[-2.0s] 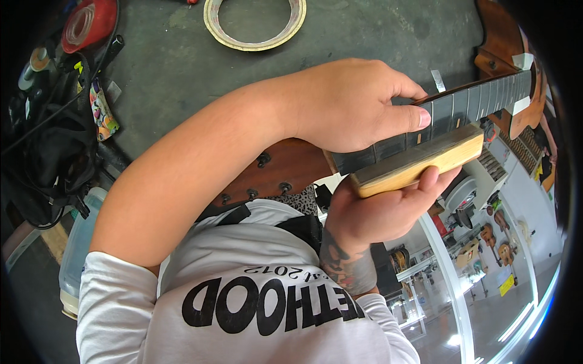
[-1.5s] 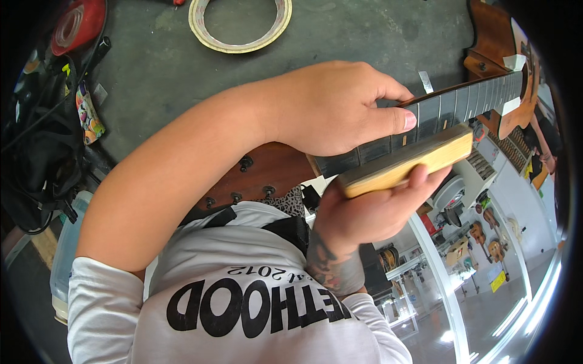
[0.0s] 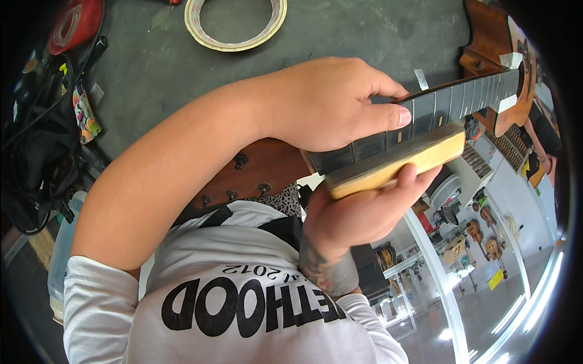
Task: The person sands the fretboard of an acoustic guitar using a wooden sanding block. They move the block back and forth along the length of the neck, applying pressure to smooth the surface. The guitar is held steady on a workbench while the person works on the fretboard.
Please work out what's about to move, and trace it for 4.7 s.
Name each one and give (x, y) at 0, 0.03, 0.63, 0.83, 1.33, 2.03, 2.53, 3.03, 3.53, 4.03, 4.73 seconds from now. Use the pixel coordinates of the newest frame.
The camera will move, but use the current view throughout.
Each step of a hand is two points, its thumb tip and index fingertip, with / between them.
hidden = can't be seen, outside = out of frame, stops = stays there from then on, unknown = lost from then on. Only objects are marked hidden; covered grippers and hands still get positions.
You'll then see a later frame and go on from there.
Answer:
wooden sanding block: (396, 161) (403, 157) (411, 156) (401, 159) (399, 161) (396, 165) (423, 153) (409, 156) (402, 159) (455, 137) (431, 149)
right hand: (420, 174)/(436, 152) (420, 173)/(436, 152) (419, 169)/(436, 153) (427, 173)/(437, 150) (423, 175)/(430, 150) (409, 179)/(429, 160) (445, 166)/(448, 142) (432, 171)/(436, 146) (423, 176)/(432, 152) (471, 143)/(469, 125) (446, 156)/(452, 142)

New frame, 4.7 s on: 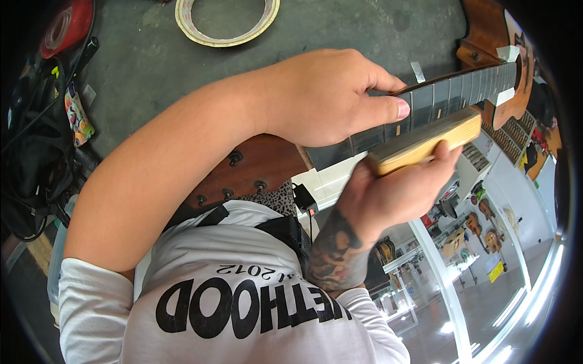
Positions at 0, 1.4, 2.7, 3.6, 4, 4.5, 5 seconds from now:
wooden sanding block: (425, 142) (471, 120) (433, 138) (425, 142) (477, 113) (395, 151) (466, 119)
right hand: (441, 148)/(447, 134) (488, 123)/(477, 105) (453, 145)/(454, 129) (448, 149)/(447, 135) (492, 118)/(482, 100) (428, 157)/(434, 137) (484, 122)/(473, 104)

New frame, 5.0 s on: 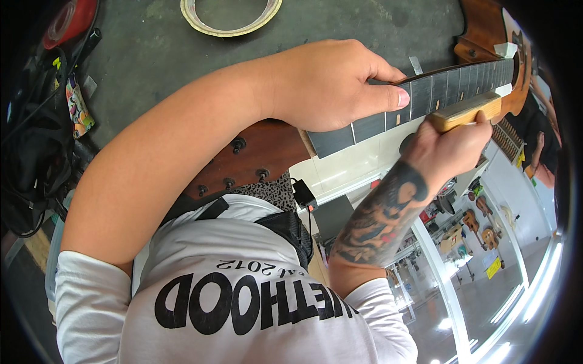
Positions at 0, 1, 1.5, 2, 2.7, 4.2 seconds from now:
wooden sanding block: (465, 113) (482, 108) (385, 148) (490, 120) (366, 201) (345, 232)
left hand: (400, 103)/(397, 97) (400, 105)/(400, 97) (400, 100)/(397, 89) (390, 91)/(387, 78) (370, 65)/(412, 28) unknown
right hand: (483, 116)/(472, 98) (497, 108)/(486, 91) (416, 157)/(424, 132) (498, 125)/(497, 113) (368, 204)/(379, 197) (348, 237)/(355, 230)

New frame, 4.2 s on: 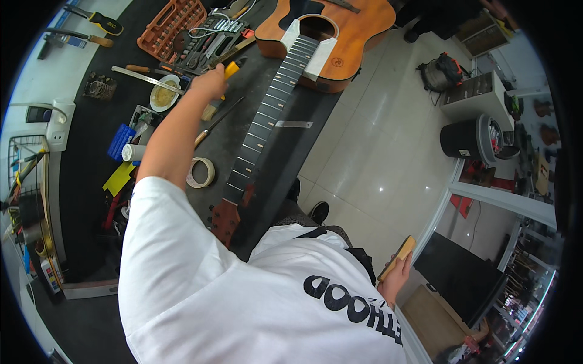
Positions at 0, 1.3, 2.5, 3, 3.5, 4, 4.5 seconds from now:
wooden sanding block: (397, 258) (402, 277) (400, 241) (386, 273) (395, 274) (398, 276) (397, 271)
yellow-handled paintbrush: (221, 87) (317, 37) (171, 162) (184, 152) stops
left hand: (226, 83)/(216, 73) (320, 20)/(307, 13) (179, 147)/(168, 129) (261, 151)/(239, 118) (236, 178)/(208, 141) (246, 153)/(213, 119) (287, 97)/(261, 64)
right hand: (399, 259)/(409, 251) (405, 277)/(413, 273) (402, 241)/(410, 231) (386, 274)/(397, 265) (395, 274)/(405, 265) (400, 277)/(409, 269) (399, 272)/(410, 267)

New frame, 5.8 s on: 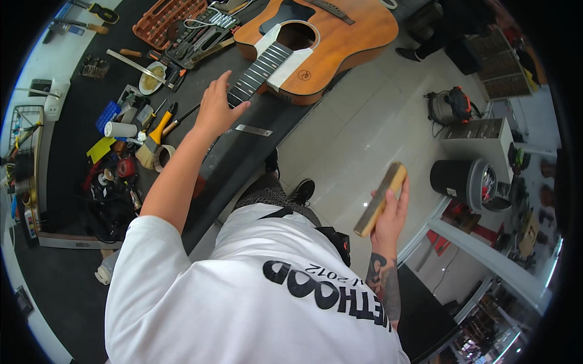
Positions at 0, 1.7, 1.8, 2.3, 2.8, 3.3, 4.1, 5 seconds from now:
wooden sanding block: (381, 199) (299, 87) (300, 87) (301, 88) (294, 90) (275, 104) (240, 148) (233, 155)
left hand: (248, 101)/(231, 70) (285, 100)/(290, 105) (286, 99)/(291, 103) (288, 104)/(292, 110) (280, 97)/(286, 102) (256, 111)/(266, 111) (221, 159)/(229, 155) (217, 166)/(222, 160)
right hand: (390, 190)/(404, 176) (317, 86)/(310, 55) (319, 86)/(311, 57) (318, 85)/(307, 57) (315, 83)/(299, 63) (300, 96)/(276, 84) (265, 139)/(239, 128) (256, 147)/(232, 135)

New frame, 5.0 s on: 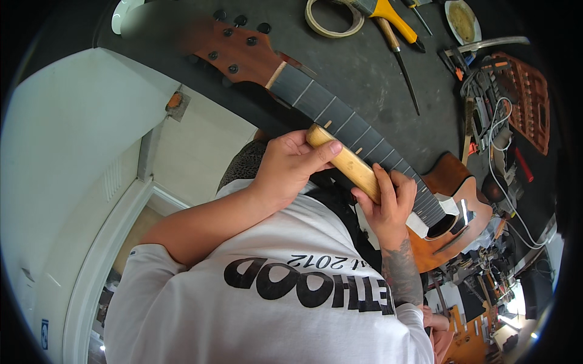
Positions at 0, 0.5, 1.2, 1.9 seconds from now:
right hand: (351, 190)/(374, 164) (348, 191)/(370, 163) (348, 194)/(371, 166) (356, 202)/(378, 174)

